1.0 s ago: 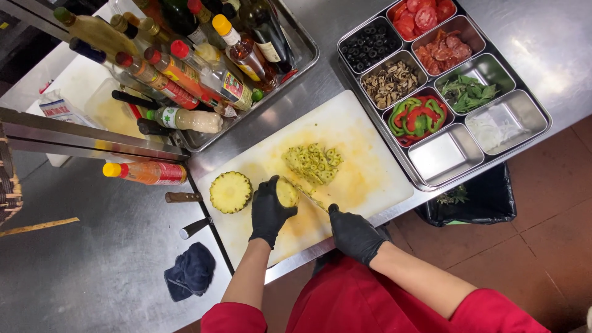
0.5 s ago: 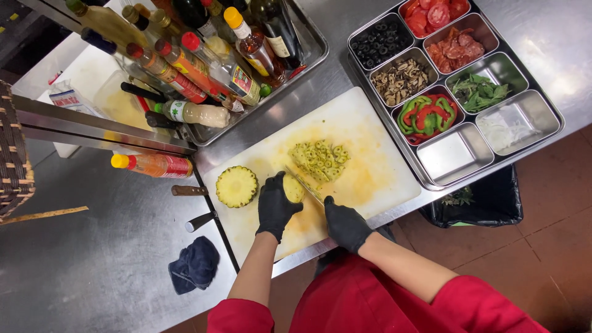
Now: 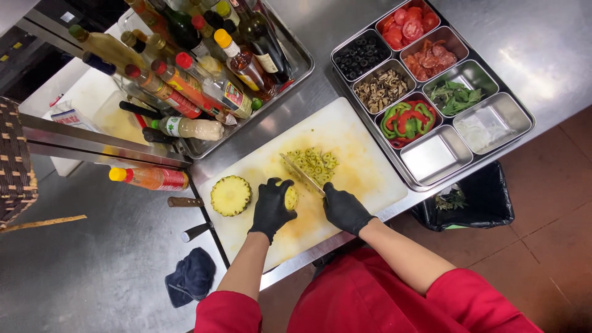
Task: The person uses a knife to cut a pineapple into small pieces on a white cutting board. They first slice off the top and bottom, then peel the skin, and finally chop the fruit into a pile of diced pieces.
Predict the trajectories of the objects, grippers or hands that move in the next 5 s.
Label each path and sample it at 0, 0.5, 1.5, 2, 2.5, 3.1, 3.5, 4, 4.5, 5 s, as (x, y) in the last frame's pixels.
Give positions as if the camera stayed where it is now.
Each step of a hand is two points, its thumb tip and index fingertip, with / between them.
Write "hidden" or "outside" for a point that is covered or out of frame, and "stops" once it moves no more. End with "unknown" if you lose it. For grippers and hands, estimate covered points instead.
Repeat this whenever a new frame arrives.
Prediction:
chef's knife: (306, 178) (323, 177) (310, 183) (300, 188) (301, 188) (310, 185) (297, 201) (293, 203) (278, 182) (293, 203)
peeled pineapple chunk: (287, 196) (270, 209) (264, 216) (271, 212) (281, 205) (281, 203) (278, 200) (276, 201) (283, 198) (279, 202)
left hand: (292, 215)/(290, 183) (253, 202)/(266, 195) (268, 235)/(284, 205) (281, 229)/(270, 196) (297, 213)/(277, 191) (283, 218)/(288, 189) (296, 205)/(263, 192) (294, 205)/(265, 194) (302, 204)/(267, 194) (298, 212)/(267, 193)
right hand: (325, 201)/(327, 187) (339, 201)/(342, 193) (335, 206)/(337, 195) (326, 211)/(330, 201) (329, 211)/(328, 198) (336, 210)/(337, 199) (322, 215)/(330, 208) (321, 219)/(328, 211) (311, 196)/(308, 189) (326, 215)/(328, 209)

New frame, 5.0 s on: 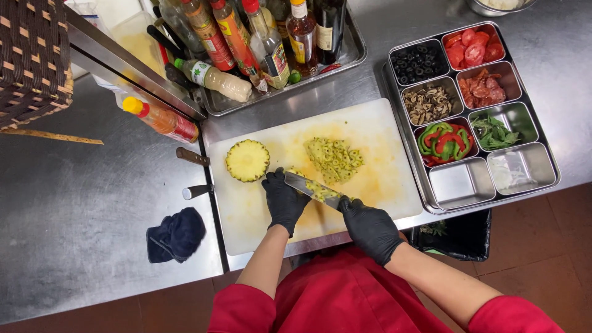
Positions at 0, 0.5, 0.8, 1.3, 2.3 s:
chef's knife: (316, 191) (300, 170) (317, 191) (320, 191) (305, 171)
right hand: (349, 213)/(351, 207) (332, 191)/(330, 184) (348, 219)/(347, 209) (346, 224)/(347, 212) (332, 199)/(330, 184)

